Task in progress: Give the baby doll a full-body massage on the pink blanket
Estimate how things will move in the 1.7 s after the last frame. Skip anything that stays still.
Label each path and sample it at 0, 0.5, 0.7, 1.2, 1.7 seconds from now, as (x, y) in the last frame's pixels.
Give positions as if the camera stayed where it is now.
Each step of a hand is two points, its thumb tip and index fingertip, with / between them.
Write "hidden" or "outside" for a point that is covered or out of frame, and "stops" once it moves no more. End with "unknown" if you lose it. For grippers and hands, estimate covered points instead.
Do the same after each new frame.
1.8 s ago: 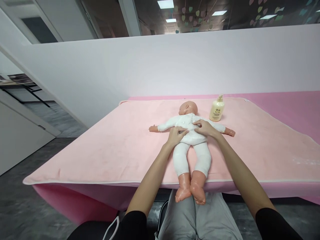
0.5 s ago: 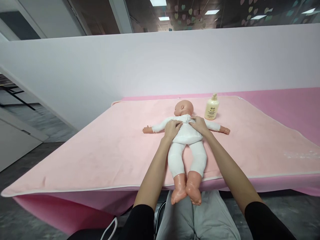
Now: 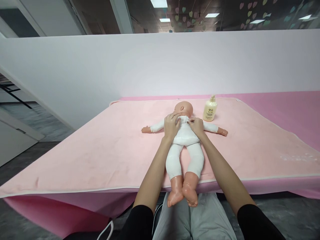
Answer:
left hand: (180, 119)/(181, 115) (179, 121)/(179, 121) (179, 122)/(179, 122) (177, 121)/(179, 120) (173, 125)/(173, 120)
right hand: (188, 121)/(187, 121) (192, 116)/(189, 113) (188, 120)/(187, 120) (188, 120)/(188, 121) (194, 121)/(193, 119)

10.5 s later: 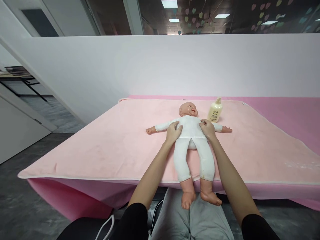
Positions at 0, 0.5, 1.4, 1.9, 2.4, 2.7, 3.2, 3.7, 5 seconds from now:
left hand: (181, 126)/(179, 122) (181, 126)/(180, 122) (179, 127)/(181, 126) (179, 127)/(182, 126) (179, 126)/(183, 125) (182, 125)/(186, 126) (185, 125)/(188, 126) (186, 108)/(183, 106) (182, 107)/(184, 104)
right hand: (201, 124)/(200, 121) (201, 125)/(200, 121) (208, 124)/(206, 122) (206, 124)/(203, 122) (214, 119)/(212, 118) (205, 123)/(202, 123) (203, 118)/(200, 116) (194, 103)/(191, 107) (193, 107)/(191, 103)

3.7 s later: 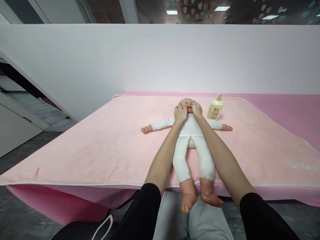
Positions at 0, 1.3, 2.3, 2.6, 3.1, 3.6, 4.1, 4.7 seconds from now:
left hand: (185, 105)/(181, 103) (180, 104)/(182, 101) (184, 103)/(182, 102) (183, 104)/(182, 102) (182, 103)/(182, 101) (184, 103)/(183, 102) (181, 105)/(183, 101) (190, 113)/(183, 103)
right hand: (193, 100)/(190, 105) (192, 105)/(190, 100) (189, 105)/(191, 100) (190, 104)/(190, 101) (191, 104)/(191, 100) (189, 103)/(191, 101) (193, 105)/(191, 100) (190, 107)/(193, 103)

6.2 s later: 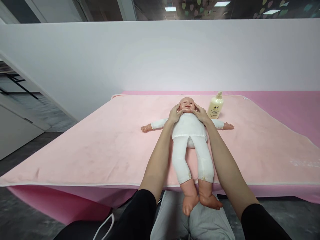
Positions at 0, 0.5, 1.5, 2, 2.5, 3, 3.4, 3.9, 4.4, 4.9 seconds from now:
left hand: (185, 109)/(182, 103) (188, 110)/(183, 103) (186, 109)/(183, 103) (185, 110)/(181, 104) (187, 111)/(181, 104) (187, 111)/(180, 104) (185, 111)/(181, 104) (182, 109)/(181, 103) (179, 110)/(180, 104) (199, 96)/(201, 93)

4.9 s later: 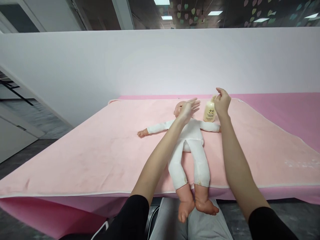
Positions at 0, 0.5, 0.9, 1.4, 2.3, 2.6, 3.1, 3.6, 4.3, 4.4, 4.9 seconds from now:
left hand: (193, 100)/(196, 97) (205, 95)/(208, 97) (206, 94)/(210, 96) (205, 95)/(208, 96) (191, 138)/(195, 139) (190, 139)/(191, 131) (174, 130)/(174, 124) (176, 131)/(177, 124) (191, 138)/(193, 129) (191, 137)/(191, 127) (175, 127)/(176, 122)
right hand: (216, 94)/(214, 88) (213, 102)/(209, 94) (212, 101)/(208, 94) (217, 101)/(210, 92) (199, 120)/(191, 114) (190, 134)/(181, 131) (179, 137)/(174, 132) (181, 129)/(184, 121) (196, 126)/(194, 121) (196, 126)/(194, 121) (186, 131)/(181, 131)

